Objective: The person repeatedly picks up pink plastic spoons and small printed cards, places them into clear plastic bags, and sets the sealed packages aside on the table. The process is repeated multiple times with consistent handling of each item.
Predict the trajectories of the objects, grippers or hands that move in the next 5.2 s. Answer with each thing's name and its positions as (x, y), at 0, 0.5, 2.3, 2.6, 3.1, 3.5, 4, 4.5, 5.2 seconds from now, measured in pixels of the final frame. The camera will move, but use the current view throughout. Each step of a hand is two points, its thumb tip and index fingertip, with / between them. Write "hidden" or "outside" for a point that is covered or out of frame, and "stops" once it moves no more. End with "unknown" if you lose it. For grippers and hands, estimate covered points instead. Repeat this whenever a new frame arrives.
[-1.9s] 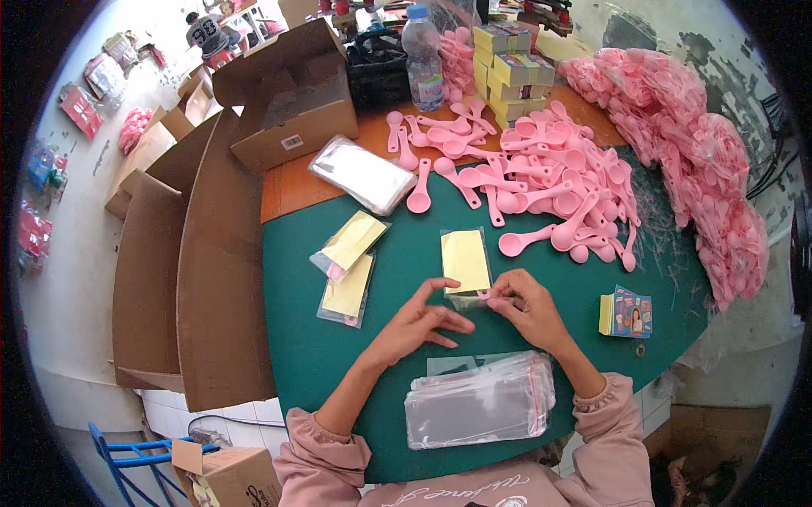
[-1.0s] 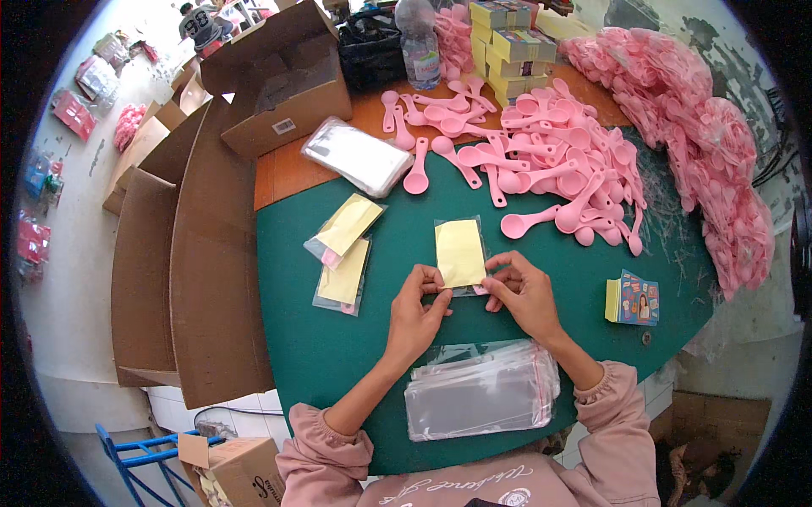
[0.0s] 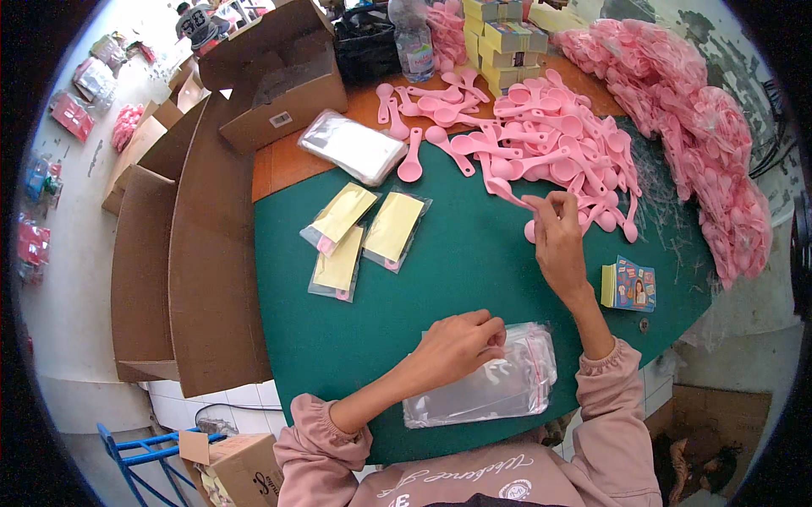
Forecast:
pink plastic spoon: (511, 195) (525, 317) (440, 307) (437, 308) (436, 307) (441, 308) (437, 318) stops
clear plastic bag: (488, 361) (471, 358) (474, 276) (471, 275) (470, 276) (476, 281) (468, 303) stops
printed card with yellow back: hidden hidden hidden hidden (625, 236) (550, 232) (501, 286) stops
stack of printed cards: (629, 285) (629, 285) (620, 273) (611, 236) (614, 241) (616, 240) stops
left hand: (500, 348)/(497, 336) (482, 333)/(482, 326) (467, 250)/(480, 260) (463, 249)/(478, 256) (469, 251)/(482, 255) (476, 256)/(489, 260) (488, 268)/(497, 258) (487, 269)/(492, 254) (485, 271)/(481, 271)
right hand: (534, 220)/(529, 200) (520, 282)/(519, 274) (628, 304)/(624, 240) (618, 266)/(622, 207) (643, 231)/(652, 219) (572, 222)/(572, 216) (516, 269)/(520, 258) (528, 265)/(526, 260) (521, 272)/(514, 266)

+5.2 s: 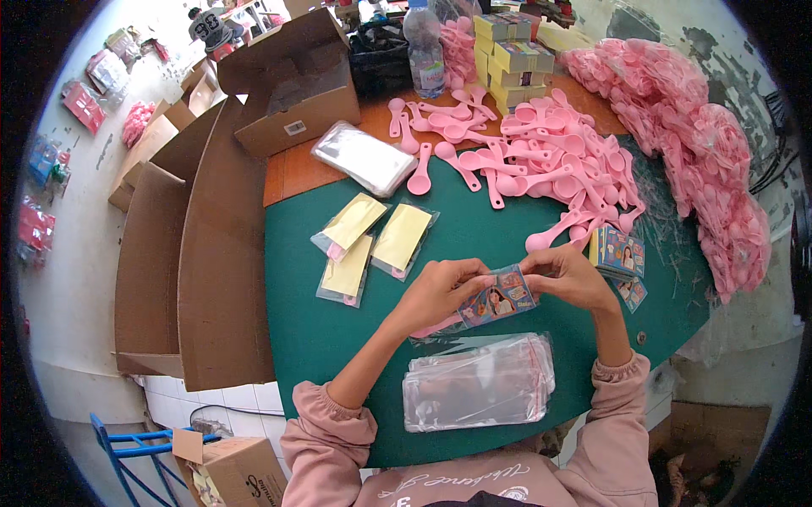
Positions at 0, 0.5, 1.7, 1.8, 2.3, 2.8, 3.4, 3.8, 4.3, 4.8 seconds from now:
pink plastic spoon: (438, 327) (435, 327) (483, 290) (489, 276) (488, 266) (486, 256) (496, 259) (483, 264) (486, 266) (491, 267)
clear plastic bag: (475, 312) (474, 311) (504, 280) (507, 269) (479, 242) (475, 242) (487, 242) (474, 238) stops
printed card with yellow back: (497, 297) (492, 301) (492, 271) (492, 262) (478, 221) (474, 222) (485, 222) (473, 221) (475, 233) (474, 235)
left hand: (488, 282)/(483, 282) (488, 282)/(485, 282) (456, 287)/(460, 249) (458, 275)/(454, 237) (455, 282)/(448, 252) (457, 282)/(447, 252) (469, 282)/(472, 268) (468, 283)/(472, 268) (459, 276)/(455, 268) (462, 278)/(454, 274)
right hand: (522, 283)/(515, 278) (517, 287)/(511, 279) (518, 281)/(518, 273) (520, 270)/(518, 260) (479, 305)/(476, 285) (471, 299)/(473, 291) (649, 182)/(648, 173) (491, 275)/(488, 254) (493, 282)/(500, 267) (498, 263)/(500, 263)

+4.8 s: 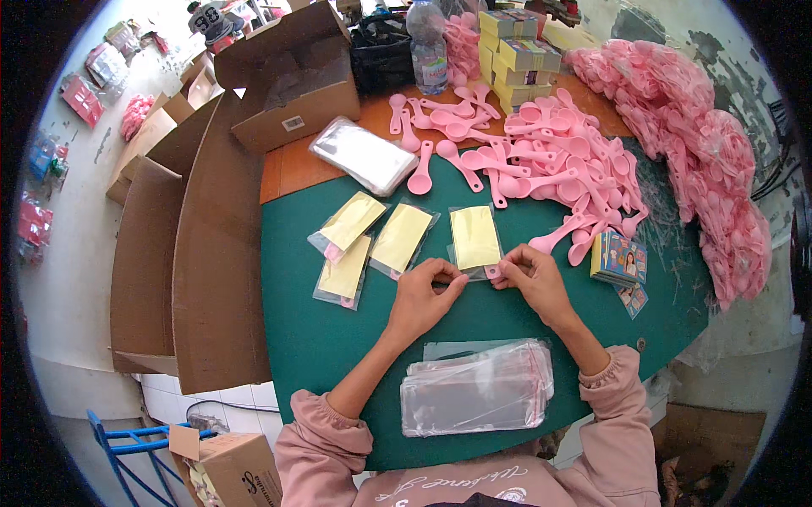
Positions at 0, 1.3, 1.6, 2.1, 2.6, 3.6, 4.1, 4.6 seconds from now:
pink plastic spoon: (492, 271) (427, 279) stops
clear plastic bag: (476, 241) (439, 244) stops
printed card with yellow back: (476, 237) (441, 241) stops
pink plastic spoon: (553, 236) (547, 209) (536, 264) (522, 268) (505, 287) (450, 330) (449, 336) (448, 338)
clear plastic bag: hidden (507, 328) (482, 315) (486, 309) (488, 296) (485, 294) (476, 315) (474, 318)
printed card with yellow back: hidden hidden hidden hidden hidden (622, 244) (533, 301) (530, 302)
left hand: (462, 280)/(454, 275) (490, 334)/(489, 321) (482, 300)/(479, 289) (487, 296)/(483, 279) (485, 285)/(493, 285) (487, 273)/(502, 283) (497, 290)/(502, 303) (495, 293)/(497, 302)
right hand: (499, 265)/(501, 265) (562, 228)/(560, 212) (555, 243)/(555, 223) (549, 240)/(564, 227) (531, 252)/(545, 247) (620, 244)/(629, 236) (532, 296)/(536, 286) (531, 295)/(532, 286)

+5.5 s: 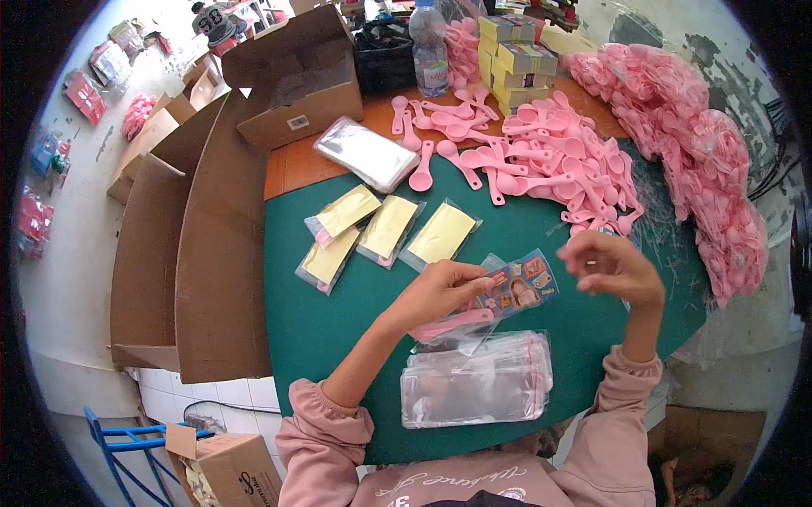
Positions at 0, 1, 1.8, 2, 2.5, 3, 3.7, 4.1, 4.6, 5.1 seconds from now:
clear plastic bag: (441, 236) (441, 236) (441, 236) (441, 236) (441, 236) (441, 236) (441, 236) (441, 236) (441, 236) (421, 214)
printed card with yellow back: (443, 233) (443, 233) (443, 233) (443, 233) (443, 233) (443, 233) (443, 233) (443, 233) (443, 233) (421, 214)
pink plastic spoon: (450, 324) (474, 320) (522, 241) (509, 269) (505, 270) (500, 272) (516, 263) (515, 274) (515, 279) hidden
clear plastic bag: (472, 314) (490, 302) (542, 241) (501, 251) (501, 247) (492, 250) (510, 246) (505, 242) (506, 245) (448, 228)
printed card with yellow back: (518, 284) (499, 296) (529, 230) (499, 231) (501, 234) (495, 235) (510, 231) (505, 237) (505, 241) (449, 226)
left hand: (490, 285)/(490, 291) (496, 291)/(495, 251) (477, 267)/(471, 237) (481, 271)/(471, 248) (481, 289)/(472, 255) (479, 287)/(469, 251) (481, 280)/(489, 276) (485, 283)/(482, 276) (485, 279)/(479, 271) (435, 255)/(427, 233)
right hand: (580, 287)/(572, 272) (506, 298)/(496, 278) (542, 248)/(549, 236) (516, 290)/(511, 259) (493, 311)/(497, 298) (538, 313)/(545, 301) (525, 282)/(525, 268) (524, 278)/(524, 277) (525, 269)/(527, 264) (522, 273)/(516, 262)

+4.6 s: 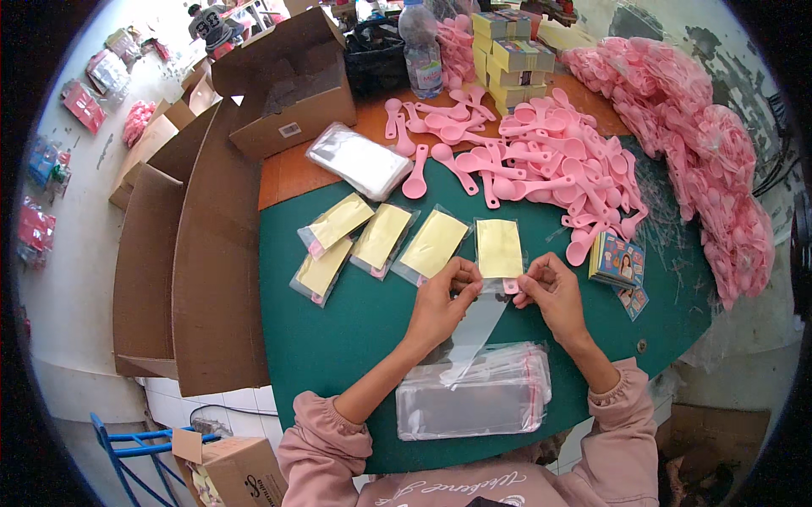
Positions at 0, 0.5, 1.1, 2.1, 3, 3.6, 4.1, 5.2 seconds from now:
bagged spoon with yellow card: (382, 237) (378, 225) (365, 240) (323, 225) (324, 211) stops
bagged spoon with yellow card: (337, 223) (337, 223) (318, 195) (309, 189) stops
bagged spoon with yellow card: (322, 269) (322, 269) (282, 219) stops
clear plastic bag: (431, 245) (410, 224) hidden hidden hidden hidden hidden hidden
printed card with yellow back: (433, 242) (410, 224) hidden hidden hidden hidden hidden hidden
clear plastic bag: (500, 253) (439, 237) (378, 270) (361, 253) (334, 248) stops
printed card with yellow back: (500, 248) (440, 234) (379, 270) (362, 254) (336, 247) stops
pink plastic spoon: (416, 174) (416, 174) (416, 174) (416, 174) (450, 225) (527, 299) (528, 246) (457, 313)
clear plastic bag: (469, 332) (463, 321) (464, 321) (461, 322) (479, 324) (460, 317) (464, 300) (483, 280)
left hand: (480, 288)/(474, 279) (428, 264)/(419, 242) (360, 247)/(360, 220) (379, 277)/(378, 223) (476, 314)/(478, 299) (457, 291)/(460, 291) (472, 288)/(468, 274) (481, 253)/(500, 263)
right hand: (521, 277)/(524, 271) (518, 281)/(513, 269) (518, 280)/(514, 274) (514, 281)/(511, 275) (465, 225)/(453, 209) (544, 295)/(532, 289) (563, 233)/(565, 213) (619, 241)/(624, 224)

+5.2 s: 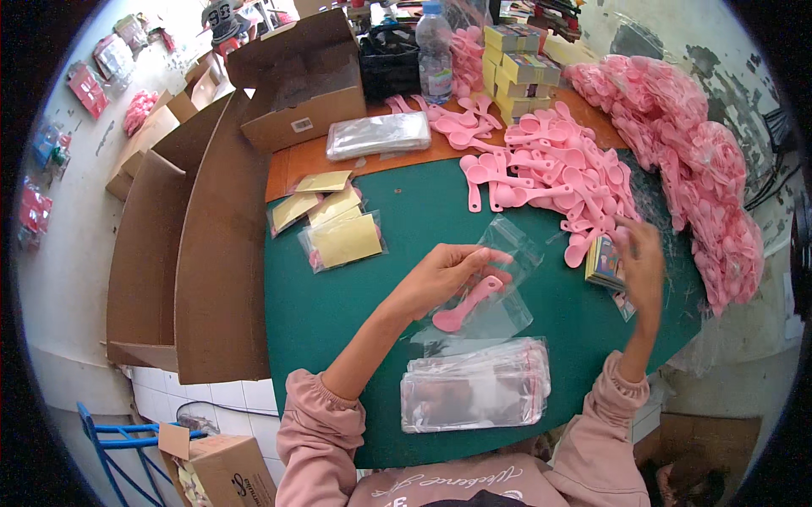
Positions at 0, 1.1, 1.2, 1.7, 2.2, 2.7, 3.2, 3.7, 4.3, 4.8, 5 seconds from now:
pink plastic spoon: (466, 305) (465, 331) (466, 332) (492, 292) (477, 263) (473, 270) (469, 276) (478, 273) (483, 282) stops
clear plastic bag: (488, 276) (490, 315) (491, 316) (510, 281) (465, 246) (466, 252) stops
printed card with yellow back: hidden (519, 293) (516, 299) (492, 269) (467, 226) (466, 236) (460, 240) (464, 237) (465, 248) stops
left hand: (488, 250)/(504, 261) (508, 298)/(509, 279) (509, 302)/(508, 258) (461, 292)/(471, 235) (451, 290)/(438, 256) (451, 291)/(441, 252) (445, 288)/(465, 282) (451, 288)/(468, 291) (455, 297)/(450, 291) (460, 292)/(452, 292) (459, 292)/(445, 282)
right hand: (614, 245)/(618, 230) (518, 299)/(518, 282) (507, 301)/(508, 283) (527, 272)/(529, 269) (474, 308)/(473, 288) (459, 307)/(464, 299) (604, 223)/(603, 218) (486, 291)/(485, 271) (489, 290)/(491, 282) (491, 272)/(490, 273) (489, 267)/(492, 269)

